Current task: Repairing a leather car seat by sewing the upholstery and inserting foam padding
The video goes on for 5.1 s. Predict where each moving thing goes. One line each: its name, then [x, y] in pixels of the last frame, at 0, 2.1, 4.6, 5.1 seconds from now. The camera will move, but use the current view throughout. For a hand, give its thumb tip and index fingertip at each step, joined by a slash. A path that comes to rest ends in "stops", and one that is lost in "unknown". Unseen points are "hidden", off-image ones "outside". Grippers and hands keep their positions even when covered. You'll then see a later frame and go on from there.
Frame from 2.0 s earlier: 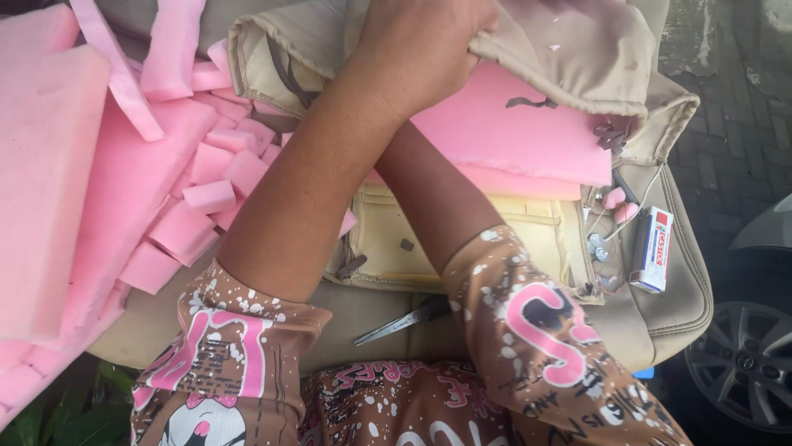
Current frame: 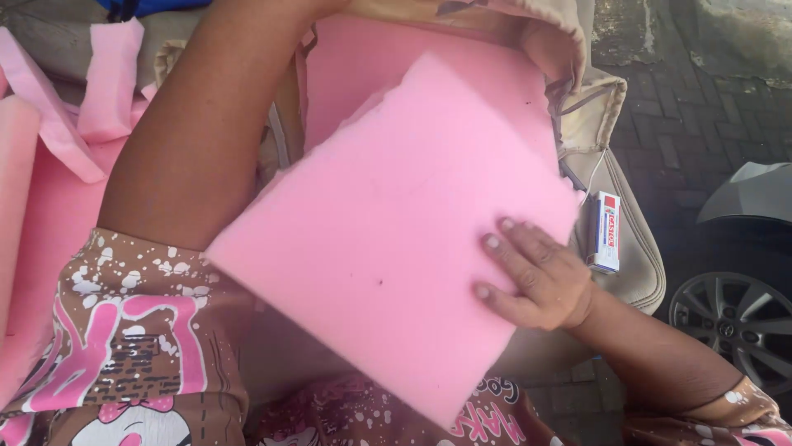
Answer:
pink foam padding sheet: [396, 235] hidden [415, 75] [401, 80]

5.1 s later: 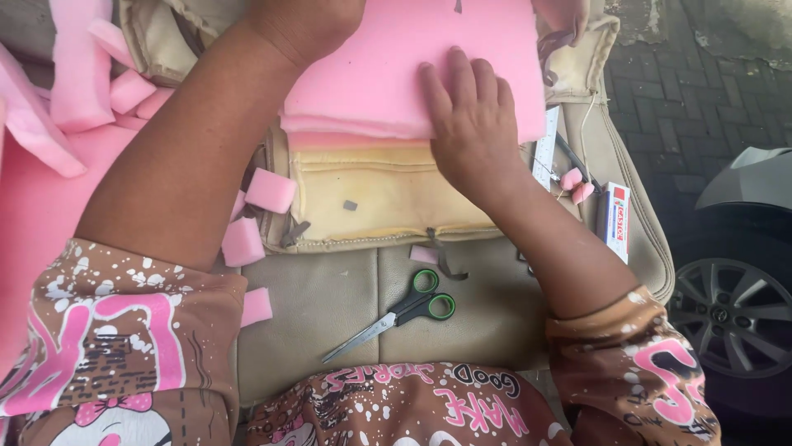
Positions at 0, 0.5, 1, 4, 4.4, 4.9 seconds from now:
pink foam padding sheet: [402, 62] [415, 58] [408, 61] [397, 102] stops
beige leather seat cover: hidden hidden [407, 128] [427, 34] [436, 36] [435, 32]
right hand: [455, 122]/[430, 68] [452, 68]/[444, 62] [448, 78]/[431, 47] [465, 12]/[464, 24] [462, 23]/[468, 35] [439, 61]/[455, 53]

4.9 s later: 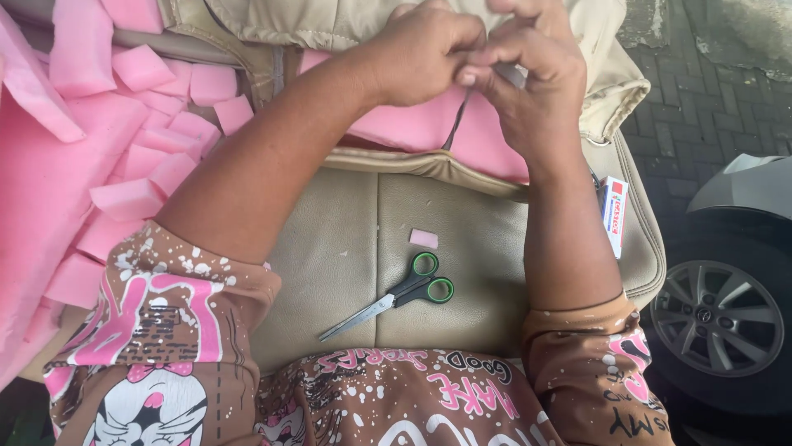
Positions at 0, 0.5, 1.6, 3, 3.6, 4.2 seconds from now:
beige leather seat cover: [458, 31] [469, 29] [493, 40] hidden [518, 43] [529, 58]
left hand: [481, 65]/[469, 64] [486, 66]/[471, 81] [463, 79]/[472, 77] unknown
right hand: [462, 62]/[481, 55] [482, 52]/[500, 22] [477, 85]/[479, 113] [489, 100]/[495, 106] [513, 92]/[519, 89] [495, 117]/[493, 124]

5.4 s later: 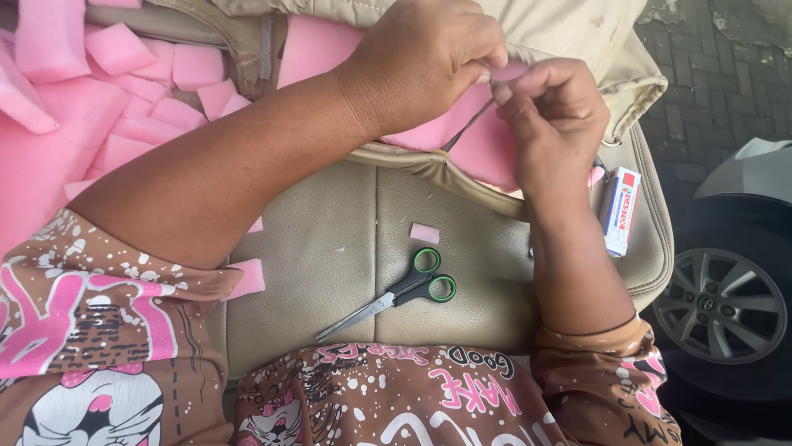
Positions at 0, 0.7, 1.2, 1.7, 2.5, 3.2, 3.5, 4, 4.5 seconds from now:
beige leather seat cover: [514, 25] [448, 22] [462, 27] [483, 19] [468, 22] [473, 33] [459, 24] [450, 20] [446, 9]
left hand: [482, 65]/[487, 67] [489, 126]/[512, 111] [483, 113]/[504, 107] [467, 108]/[457, 117] [454, 113]/[475, 105] [466, 79]/[502, 71] [442, 91]/[488, 62] [356, 67]/[381, 20] [246, 109]/[241, 134]
right hand: [497, 82]/[522, 84] [486, 118]/[485, 118] [505, 106]/[518, 98] [497, 109]/[515, 82] [489, 145]/[465, 128] [451, 102]/[467, 102] [461, 105]/[478, 113] [484, 104]/[496, 99] [347, 70]/[350, 63]

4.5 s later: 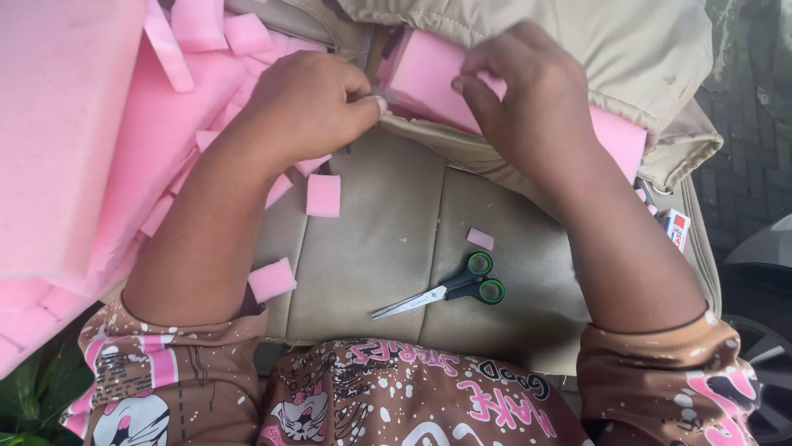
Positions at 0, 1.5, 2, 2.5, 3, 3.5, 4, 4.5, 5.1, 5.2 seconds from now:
beige leather seat cover: [569, 43] [582, 42] [558, 41] [562, 38] [572, 47] [576, 42] [514, 27] [560, 43] [517, 44] [516, 43]
left hand: [367, 102]/[354, 123] [328, 18]/[343, 30] [346, 44]/[357, 49] [396, 53]/[391, 67] [379, 55]/[397, 32] [406, 29]/[392, 74] [375, 14]/[417, 34] [378, 20]/[426, 30] [313, 20]/[328, 20] [291, 9]/[285, 14]
right hand: [462, 82]/[470, 76] [401, 35]/[413, 23] outside unknown

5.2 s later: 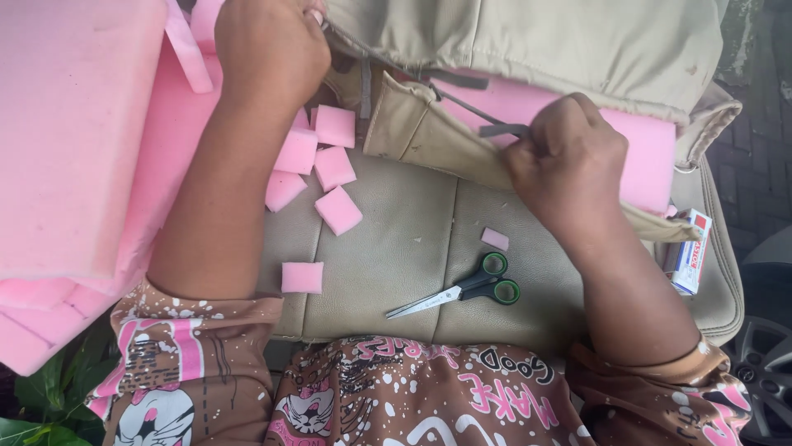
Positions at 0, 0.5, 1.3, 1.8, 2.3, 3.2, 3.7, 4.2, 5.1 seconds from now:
beige leather seat cover: [532, 43] [537, 48] [527, 48] [569, 77] [551, 60] [544, 52] [542, 57] [549, 53] [547, 53]
left hand: [304, 10]/[298, 14] [407, 77]/[395, 91] [278, 88]/[280, 88] [509, 26]/[553, 26] [457, 126]/[454, 126] [439, 95]/[430, 112] [445, 130]/[440, 133] [418, 87]/[453, 85] [395, 88]/[395, 94]
right hand: [526, 133]/[546, 138] [462, 104]/[455, 81] [470, 114]/[447, 106] [458, 130]/[460, 132] [503, 95]/[495, 108] [462, 229]/[437, 222] [452, 109]/[446, 104] [441, 103]/[418, 93] [482, 85]/[496, 79]

